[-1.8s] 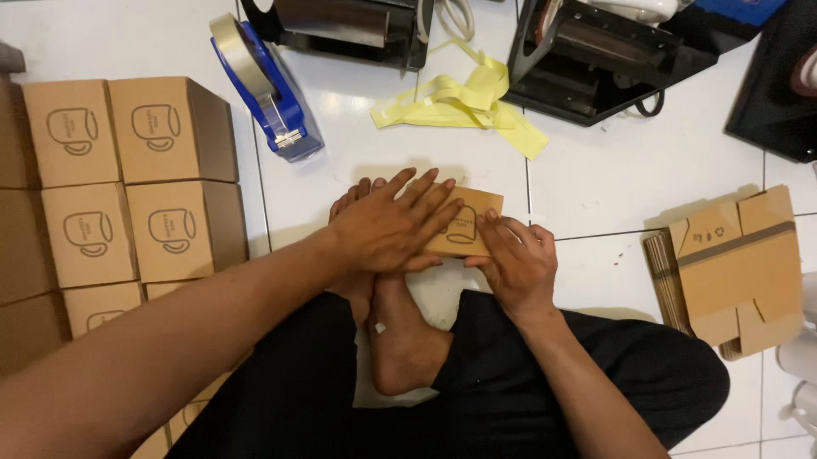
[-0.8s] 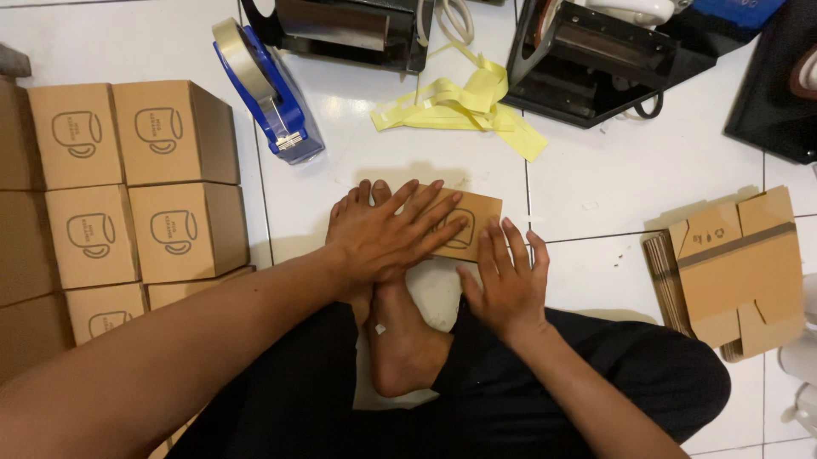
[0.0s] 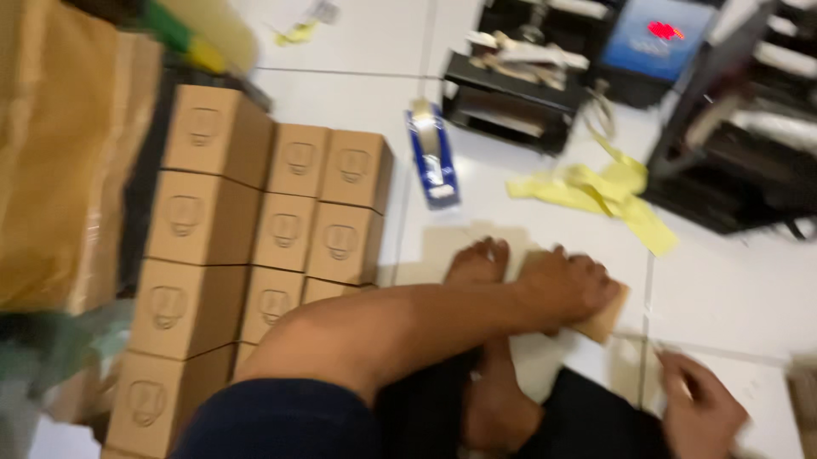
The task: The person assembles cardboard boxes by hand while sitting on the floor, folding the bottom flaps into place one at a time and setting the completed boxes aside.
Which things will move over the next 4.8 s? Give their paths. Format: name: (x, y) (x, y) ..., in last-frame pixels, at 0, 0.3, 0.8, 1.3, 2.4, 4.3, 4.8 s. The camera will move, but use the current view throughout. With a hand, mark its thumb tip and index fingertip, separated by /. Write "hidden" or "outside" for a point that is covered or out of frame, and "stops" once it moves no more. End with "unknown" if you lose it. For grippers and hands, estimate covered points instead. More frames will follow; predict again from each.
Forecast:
closed cardboard box with mug print: (590, 306) (571, 258) (252, 159) (287, 135) (292, 148) stops
left hand: (557, 321)/(607, 293) (535, 327)/(570, 232) (272, 191)/(227, 161) (317, 160)/(266, 120) (634, 356)/(606, 326) outside outside/(582, 449)
right hand: (671, 370)/(671, 360) (465, 289)/(441, 271) (523, 319)/(513, 330) (519, 317)/(515, 328) (611, 373)/(609, 389) unknown

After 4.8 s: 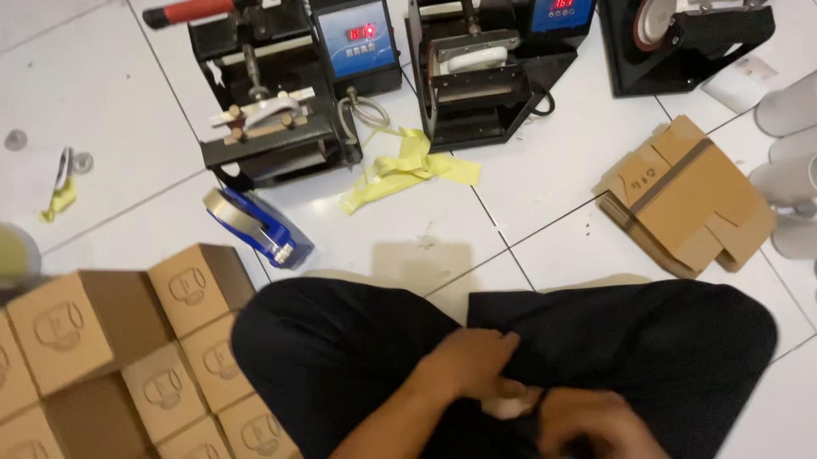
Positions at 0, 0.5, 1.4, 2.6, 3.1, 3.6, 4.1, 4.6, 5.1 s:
left hand: (528, 399)/(507, 362) (481, 396)/(490, 369) (545, 362)/(550, 361) (551, 366)/(553, 372) (533, 361)/(541, 360) (547, 363)/(549, 366) (552, 366)/(553, 369) (545, 358)/(547, 364) (511, 344)/(498, 311)
right hand: (582, 436)/(551, 445) (478, 405)/(486, 420) (491, 394)/(480, 372) (491, 399)/(481, 379) (490, 400)/(484, 396) (496, 404)/(487, 398) (499, 405)/(492, 403) (495, 399)/(485, 395) (554, 347)/(550, 318)

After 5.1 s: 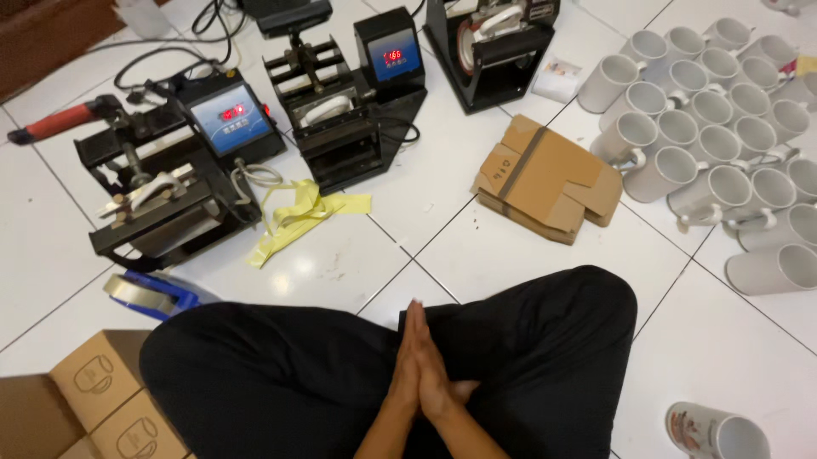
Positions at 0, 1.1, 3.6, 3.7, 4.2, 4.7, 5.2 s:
foldable cardboard box blank: (548, 176) (548, 176) (548, 176) (548, 176) (548, 176) (550, 172) (529, 179)
left hand: (421, 336)/(412, 313) (412, 310)/(426, 297) (415, 314)/(407, 294) (411, 304)/(403, 285) (401, 285)/(405, 286) (442, 294)/(425, 283) (419, 280)/(412, 268)
right hand: (461, 328)/(458, 305) (449, 323)/(434, 296) (426, 272)/(416, 270) (425, 294)/(419, 273) (412, 289)/(399, 286) (528, 223)/(544, 188) (533, 230)/(520, 214)

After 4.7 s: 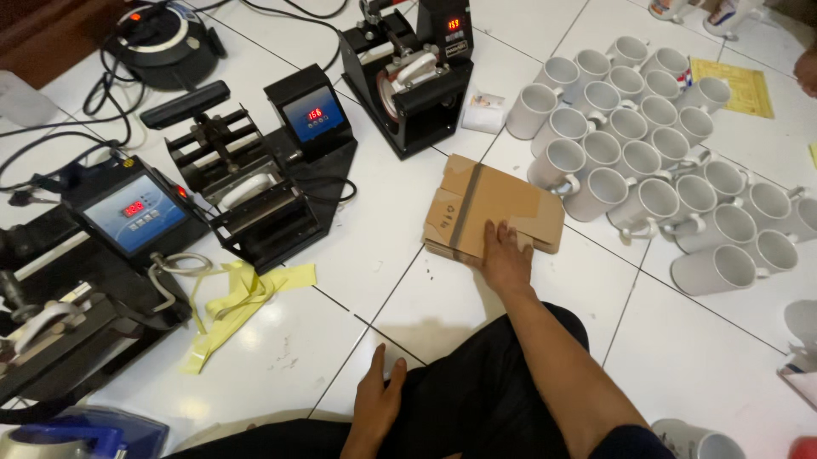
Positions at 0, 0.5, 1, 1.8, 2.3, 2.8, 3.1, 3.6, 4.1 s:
foldable cardboard box blank: (492, 210) (471, 226) (389, 333) (378, 375) (334, 370) (337, 373) (351, 377) (338, 369) (348, 377)
left hand: (402, 367)/(384, 352) (374, 361)/(366, 343) (313, 350)/(313, 306) (291, 432)/(328, 334) (328, 416)/(278, 334) (340, 416)/(284, 346) (332, 408)/(291, 350) (337, 392)/(302, 351) (328, 374)/(301, 353)
right hand: (480, 264)/(489, 227) (485, 277)/(469, 262) (447, 351)/(442, 334) (471, 343)/(426, 321) (420, 397)/(396, 320) (379, 378)/(384, 330) (377, 381)/(394, 316) (362, 412)/(340, 357) (376, 410)/(373, 371)

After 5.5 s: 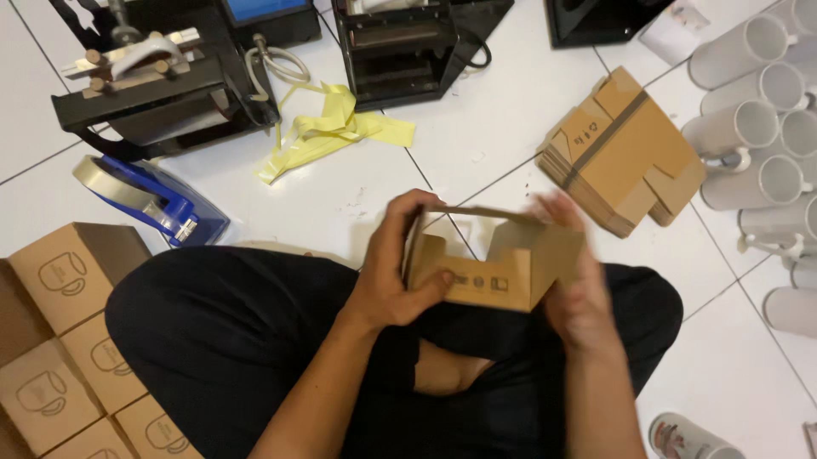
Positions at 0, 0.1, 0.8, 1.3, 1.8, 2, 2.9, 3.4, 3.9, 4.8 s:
foldable cardboard box blank: (485, 259) (474, 265) (450, 260) (525, 218) (446, 227) (477, 254) (472, 253) (446, 249) (400, 198) (256, 128)
left hand: (444, 282)/(430, 204) (447, 292)/(440, 212) (426, 267)/(409, 197) (447, 256)/(426, 229) (427, 252)/(432, 215) (450, 275)/(464, 232) (458, 300)/(476, 237) (425, 271)/(449, 236) (391, 231)/(407, 212) (268, 177)/(268, 153)
right hand: (563, 300)/(559, 204) (501, 292)/(518, 213) (476, 271)/(473, 247) (556, 231)/(573, 218) (479, 289)/(488, 245) (520, 305)/(525, 212) (476, 284)/(511, 206) (465, 257)/(485, 196) (429, 209)/(456, 138) (208, 265)/(184, 205)

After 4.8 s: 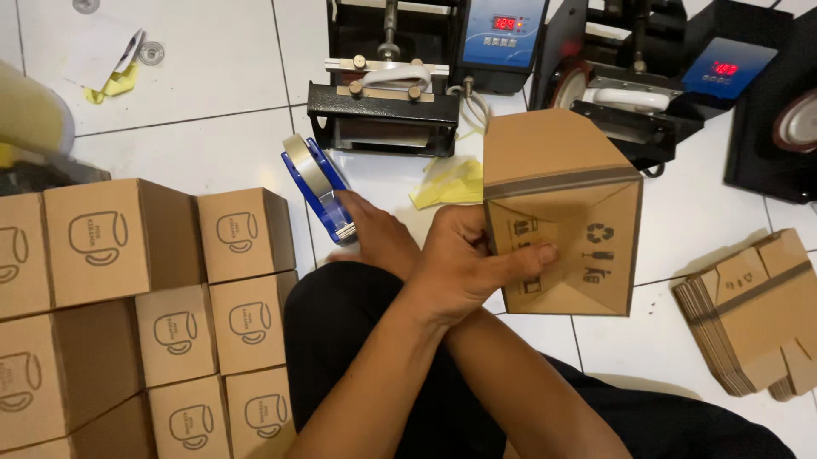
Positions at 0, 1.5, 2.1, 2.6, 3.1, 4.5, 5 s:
foldable cardboard box blank: (559, 217) (571, 245) (565, 243) (563, 238) (583, 265) (594, 263) (562, 240)
blue tape dispenser: (322, 191) (499, 301) hidden hidden hidden (533, 261) hidden
left hand: (557, 267)/(551, 239) (562, 287)/(563, 236) (556, 281)/(559, 243) (546, 276)/(553, 243) (571, 309)/(579, 278) (620, 364)/(619, 324) (614, 323)/(587, 322)
right hand: (342, 264)/(343, 201) (510, 297)/(507, 295) (498, 303)/(502, 312) (534, 344)/(538, 333) (596, 392)/(598, 370) (613, 352)/(658, 308) (588, 339)/(627, 315)

